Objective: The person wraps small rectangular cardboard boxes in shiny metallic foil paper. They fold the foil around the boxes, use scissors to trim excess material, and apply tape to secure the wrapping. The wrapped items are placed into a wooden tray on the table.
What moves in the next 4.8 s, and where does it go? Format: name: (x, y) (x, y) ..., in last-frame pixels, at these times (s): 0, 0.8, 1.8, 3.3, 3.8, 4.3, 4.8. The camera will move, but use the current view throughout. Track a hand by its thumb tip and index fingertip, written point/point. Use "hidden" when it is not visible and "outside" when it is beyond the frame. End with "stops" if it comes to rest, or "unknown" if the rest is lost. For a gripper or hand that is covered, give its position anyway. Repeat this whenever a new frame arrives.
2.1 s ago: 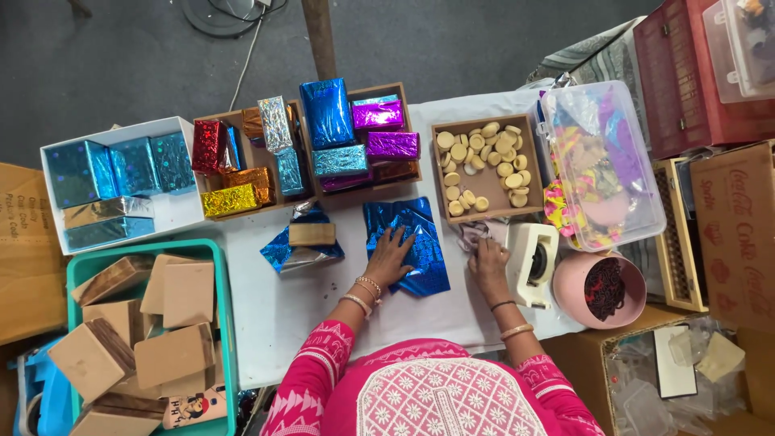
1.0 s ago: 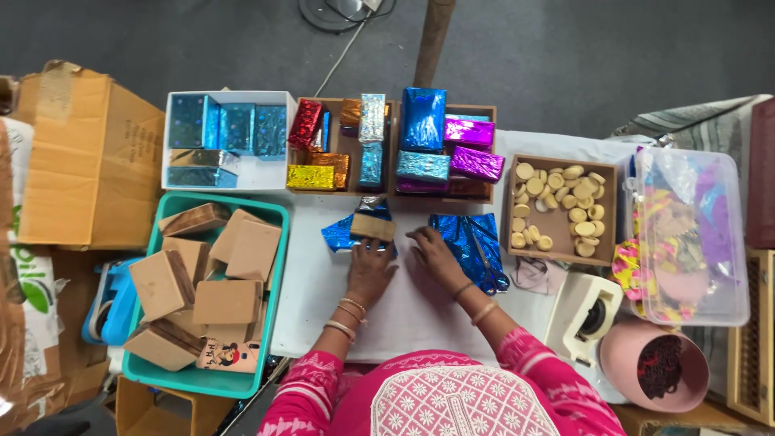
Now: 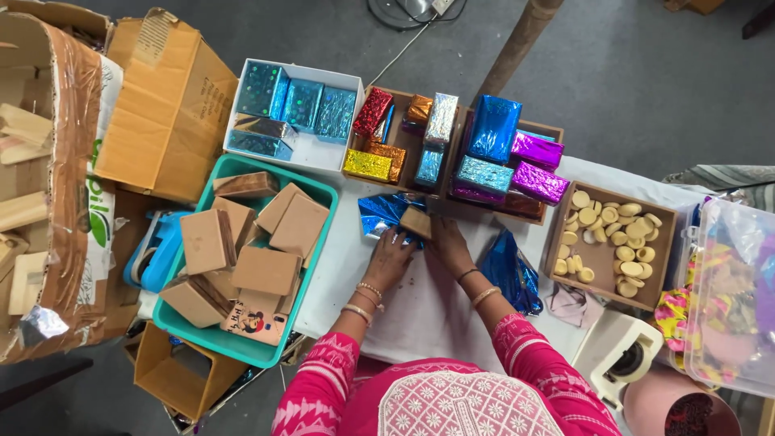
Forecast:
small light wooden block: (417, 223) (421, 230) (428, 238) (426, 246) (432, 247) (445, 241) (447, 237)
pale pink cloth: (572, 306) (572, 306) (572, 306) (445, 239) (453, 243) (536, 291) (511, 297)
left hand: (410, 258)/(414, 242) (417, 238)/(411, 209) (432, 251)/(421, 229) (427, 260)/(425, 235) (435, 260)/(426, 237) (434, 257)/(426, 233) (431, 256)/(423, 229)
right hand: (426, 240)/(432, 212) (432, 245)/(432, 219) (441, 247)/(439, 221) (430, 257)/(426, 238) (454, 255)/(447, 239) (545, 309)/(544, 291) (515, 295)/(519, 287)

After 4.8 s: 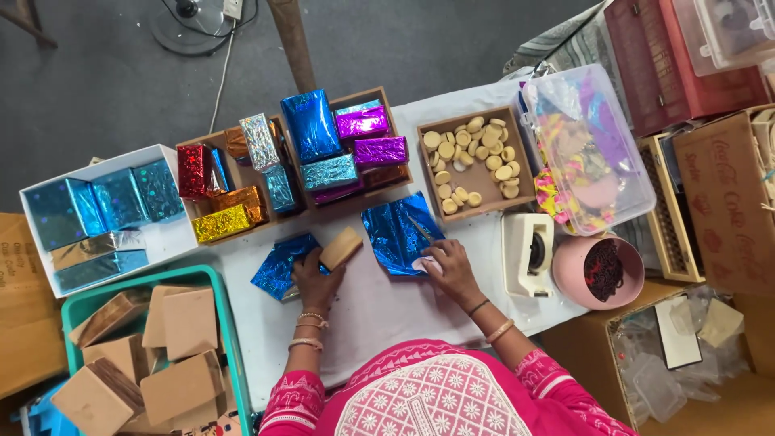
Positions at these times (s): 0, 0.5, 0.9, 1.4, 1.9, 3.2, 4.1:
crumpled blue foil sheet: (285, 265) (285, 265) (285, 265) (277, 270) (264, 266) stops
left hand: (343, 268)/(321, 250) (345, 271)/(325, 253) (348, 277)/(327, 257) (319, 273)/(306, 265) (296, 277)/(283, 260) (228, 395)/(227, 400) outside
right hand: (424, 265)/(424, 254) (462, 189)/(463, 178) (431, 161)/(430, 133) (433, 154)/(434, 137) (432, 159)/(433, 135) (294, 282)/(263, 264) (295, 280)/(264, 263)

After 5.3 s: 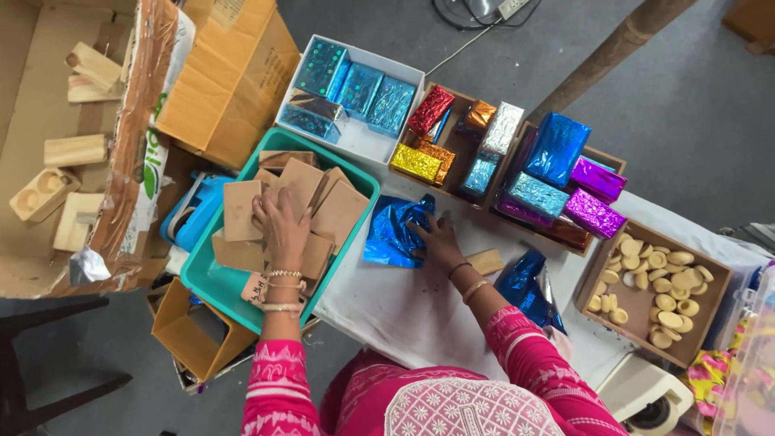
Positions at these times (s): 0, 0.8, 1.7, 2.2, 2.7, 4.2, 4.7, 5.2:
small light wooden block: (483, 263) (483, 263) (483, 263) (498, 263) (513, 277) (493, 298) (495, 295) (505, 287)
crumpled blue foil sheet: (398, 230) (401, 225) (409, 228) (419, 222) stops
flat brown rectangular box: (297, 188) (310, 185) (386, 240) stops
left hand: (312, 213)/(288, 190) (325, 210)/(298, 184) (395, 266)/(386, 242) (479, 283)/(486, 264) (497, 287)/(507, 260) (483, 290)/(483, 287) (491, 296)/(494, 275) (500, 302)/(500, 270)
right hand: (414, 253)/(407, 223) (415, 254)/(408, 223) (422, 254)/(421, 223) (566, 319)/(568, 311) (549, 317)/(554, 307) (495, 309)/(517, 280) (497, 310)/(512, 278) (514, 290)/(518, 273)

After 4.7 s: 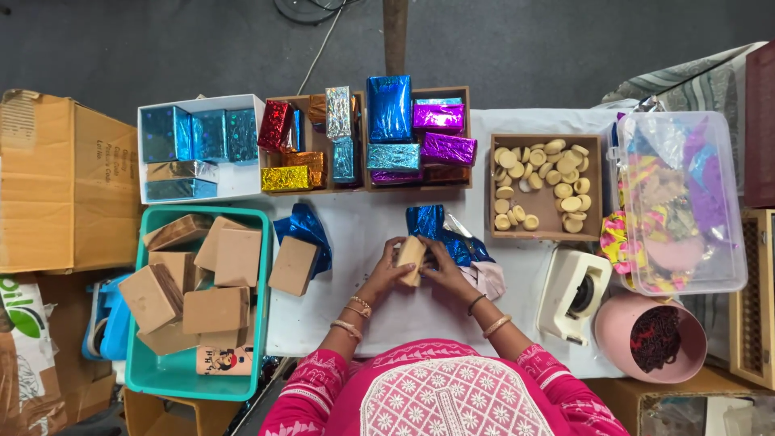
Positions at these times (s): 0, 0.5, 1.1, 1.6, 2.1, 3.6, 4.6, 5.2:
small light wooden block: (411, 259) (414, 248) (430, 241) (436, 249) (438, 248) (453, 249) (457, 242) (463, 242)
blue foil sheet with silver back: (443, 236) (443, 236) (443, 236) (443, 236) (443, 236) (441, 253) (418, 261) (403, 252)
pale pink cloth: (487, 280) (487, 280) (494, 274) (512, 277) (534, 289) stops
blue-handled scissors: (477, 233) (477, 233) (477, 233) (477, 233) (483, 234) (507, 271) stops
left hand: (410, 261)/(406, 241) (417, 263)/(407, 234) (431, 264)/(421, 225) (430, 269)/(432, 232) (429, 269)/(434, 233) (432, 249)/(422, 238) (397, 251)/(393, 241) (430, 268)/(425, 247)
right hand: (420, 270)/(419, 236) (423, 246)/(425, 229) (454, 264)/(460, 248) (504, 277)/(507, 265) (481, 265)/(484, 248) (454, 265)/(463, 239) (457, 262)/(475, 228) (441, 243)/(414, 247)

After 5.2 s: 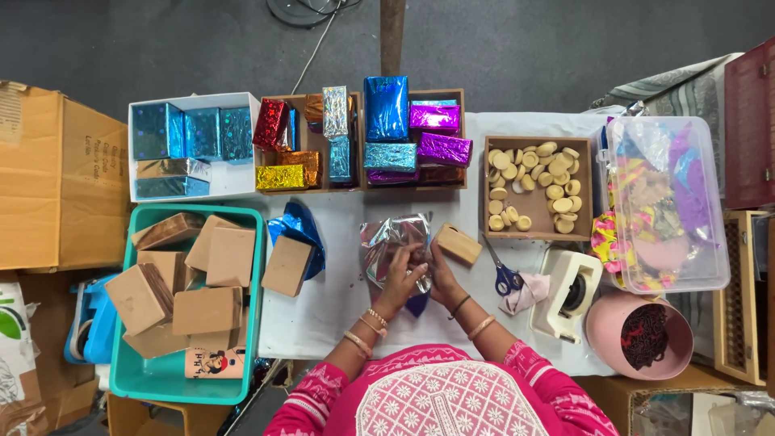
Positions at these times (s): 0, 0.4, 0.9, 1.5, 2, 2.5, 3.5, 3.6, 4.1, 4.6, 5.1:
small light wooden block: (459, 243) (459, 243) (459, 243) (459, 243) (459, 243) (448, 232) (447, 265) (449, 260) (446, 249) (402, 238) (409, 239)
blue foil sheet with silver back: (398, 252) (396, 248) (399, 256) (406, 251) (396, 260) (389, 255) (389, 255) (389, 255) (389, 255) (389, 255) (391, 236)
left hand: (425, 267)/(420, 247) (416, 267)/(421, 256) (387, 250)/(400, 243) (385, 250)/(381, 238) (394, 256)/(394, 235) (408, 263)/(401, 233) (406, 264)/(399, 234) (405, 265)/(396, 239) (405, 265)/(408, 236) (405, 261)/(395, 229) (403, 260)/(396, 223)
right hand: (436, 242)/(408, 247) (424, 243)/(417, 243) (415, 246)/(397, 241) (398, 263)/(399, 236) (410, 261)/(406, 223) (441, 243)/(454, 212) (448, 278)/(456, 258) (449, 271)/(459, 254) (442, 264)/(453, 245) (396, 247)/(400, 232) (413, 253)/(418, 230)

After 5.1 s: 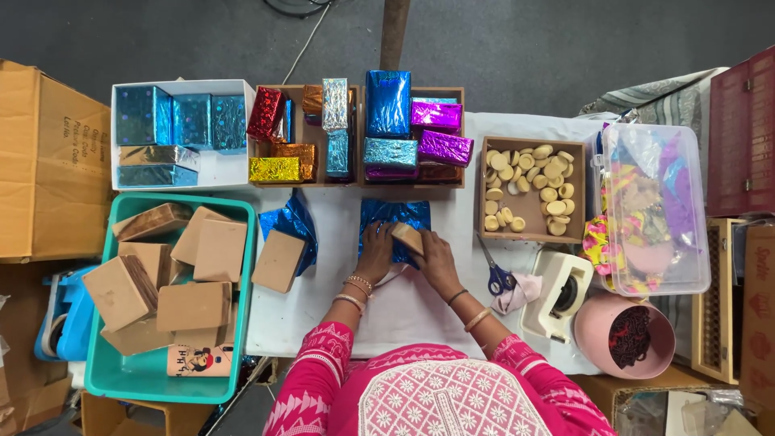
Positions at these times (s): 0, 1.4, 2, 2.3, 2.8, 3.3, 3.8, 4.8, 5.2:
small light wooden block: (408, 239) (402, 252) (396, 252) (395, 252) (395, 255) (400, 253) (402, 255) hidden hidden
blue foil sheet with silver back: (395, 235) (398, 248) (398, 248) (398, 248) (398, 248) (398, 250) (402, 265) (402, 258) (407, 257)
left hand: (400, 259)/(395, 222) (401, 307)/(411, 287) (401, 304)/(408, 290) (398, 305)/(415, 288) (396, 307)/(399, 285) (379, 228)/(365, 214) (374, 244)/(374, 241) (401, 272)/(405, 260) (401, 279)/(407, 267)
right hand: (413, 252)/(419, 230) (412, 266)/(406, 240) (409, 267)/(403, 239) (410, 266)/(401, 241) (410, 267)/(399, 240) (407, 262)/(416, 228) (418, 243)/(434, 208) (429, 254)/(428, 250) (444, 263)/(443, 259)

